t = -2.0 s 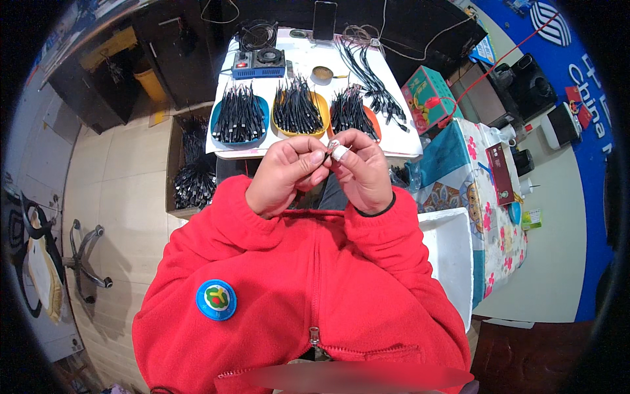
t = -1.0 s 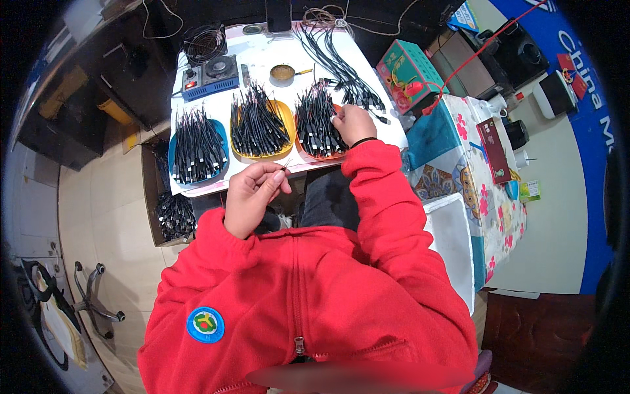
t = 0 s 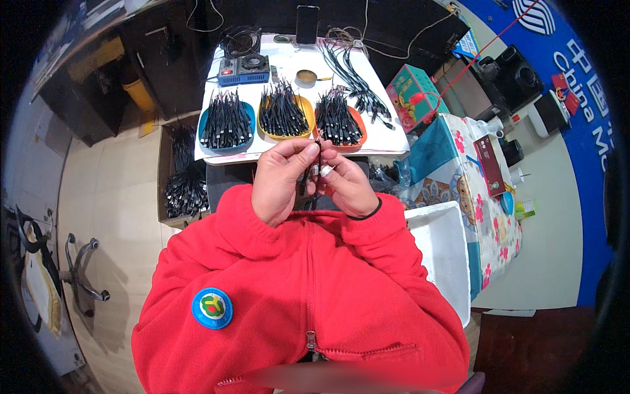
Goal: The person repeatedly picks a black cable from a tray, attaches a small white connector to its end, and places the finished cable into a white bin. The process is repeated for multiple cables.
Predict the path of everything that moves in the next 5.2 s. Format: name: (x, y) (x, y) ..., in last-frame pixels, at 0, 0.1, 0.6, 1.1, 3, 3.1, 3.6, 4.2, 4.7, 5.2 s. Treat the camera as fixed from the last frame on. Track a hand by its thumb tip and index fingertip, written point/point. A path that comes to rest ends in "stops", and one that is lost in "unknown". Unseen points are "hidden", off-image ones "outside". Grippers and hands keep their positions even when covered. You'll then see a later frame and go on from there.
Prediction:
bundle of black cables: (305, 182) (306, 185) (323, 159) (324, 160) (303, 137) (300, 115) (298, 138) (300, 177) (319, 159) (330, 176)
left hand: (310, 147)/(320, 146) (313, 152)/(321, 148) (319, 158)/(326, 154) (318, 160)/(327, 160) (312, 105)/(321, 105) (310, 78)/(318, 81) (297, 137)/(309, 133) (303, 147)/(318, 148) (315, 159)/(325, 160) (324, 178)/(331, 183)
right hand: (325, 166)/(310, 160) (322, 169)/(314, 161) (334, 158)/(335, 148) (336, 160)/(336, 150) (355, 129)/(358, 126) (317, 172)/(322, 167) (327, 155)/(321, 150) (338, 144)/(336, 138) (339, 158)/(334, 151) (344, 162)/(333, 153)

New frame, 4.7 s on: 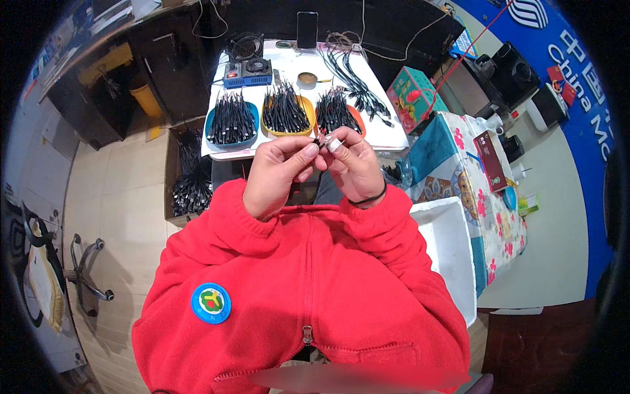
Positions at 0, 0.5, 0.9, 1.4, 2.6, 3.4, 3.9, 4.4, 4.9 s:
bundle of black cables: (317, 146) (328, 162) (328, 168) (326, 164) (324, 172) (317, 177) (323, 180) stops
left hand: (313, 146)/(323, 148) (322, 164)/(330, 170) (325, 168)/(333, 174) (322, 164)/(330, 169) (320, 171)/(323, 177) (311, 181)/(315, 185) (312, 190)/(316, 180) (315, 186)/(318, 184) (317, 189)/(319, 178)
right hand: (336, 145)/(331, 139) (340, 148)/(330, 141) (335, 157)/(330, 147) (331, 156)/(328, 140) (328, 162)/(336, 170) (336, 182)/(329, 169) (336, 185)/(336, 173) (345, 189)/(343, 170) (333, 187)/(331, 181)

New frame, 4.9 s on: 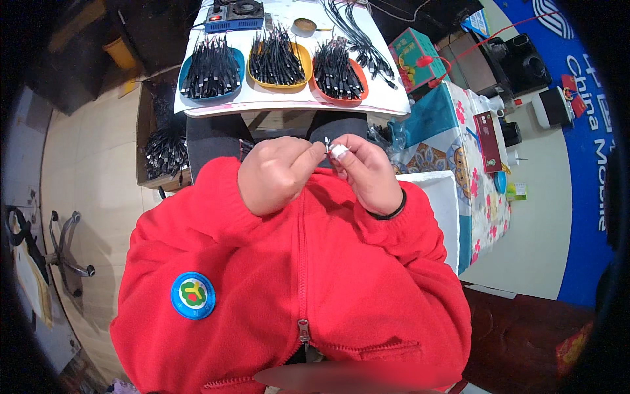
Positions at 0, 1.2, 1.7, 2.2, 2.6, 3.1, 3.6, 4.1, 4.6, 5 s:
bundle of black cables: (328, 148) (323, 162) (318, 160) (325, 167) (322, 165) (320, 168) (321, 168) (315, 140) (255, 86) (253, 89)
left hand: (317, 160)/(320, 147) (314, 162)/(319, 160) (310, 157)/(318, 157) (309, 166)/(319, 162) (313, 166)/(323, 162) (312, 165)/(322, 164) (311, 167)/(322, 166) (307, 141)/(317, 136) outside (287, 22)/(289, 24)
right hand: (334, 157)/(333, 149) (341, 162)/(341, 154) (336, 166)/(338, 151) (336, 163)/(326, 164) (338, 170)/(337, 159) (338, 168)/(339, 155) (331, 170)/(335, 159) (321, 137)/(324, 128) (254, 126)/(229, 158) (264, 110)/(235, 134)

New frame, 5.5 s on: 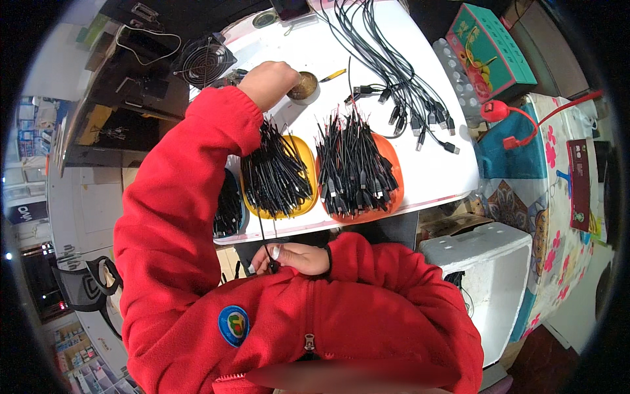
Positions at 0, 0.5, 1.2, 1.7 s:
bundle of black cables: (260, 217) (256, 222) (249, 228) (252, 227)
left hand: (282, 84)/(285, 82) (266, 82)/(270, 79) (209, 94)/(208, 91) (207, 92)/(211, 90)

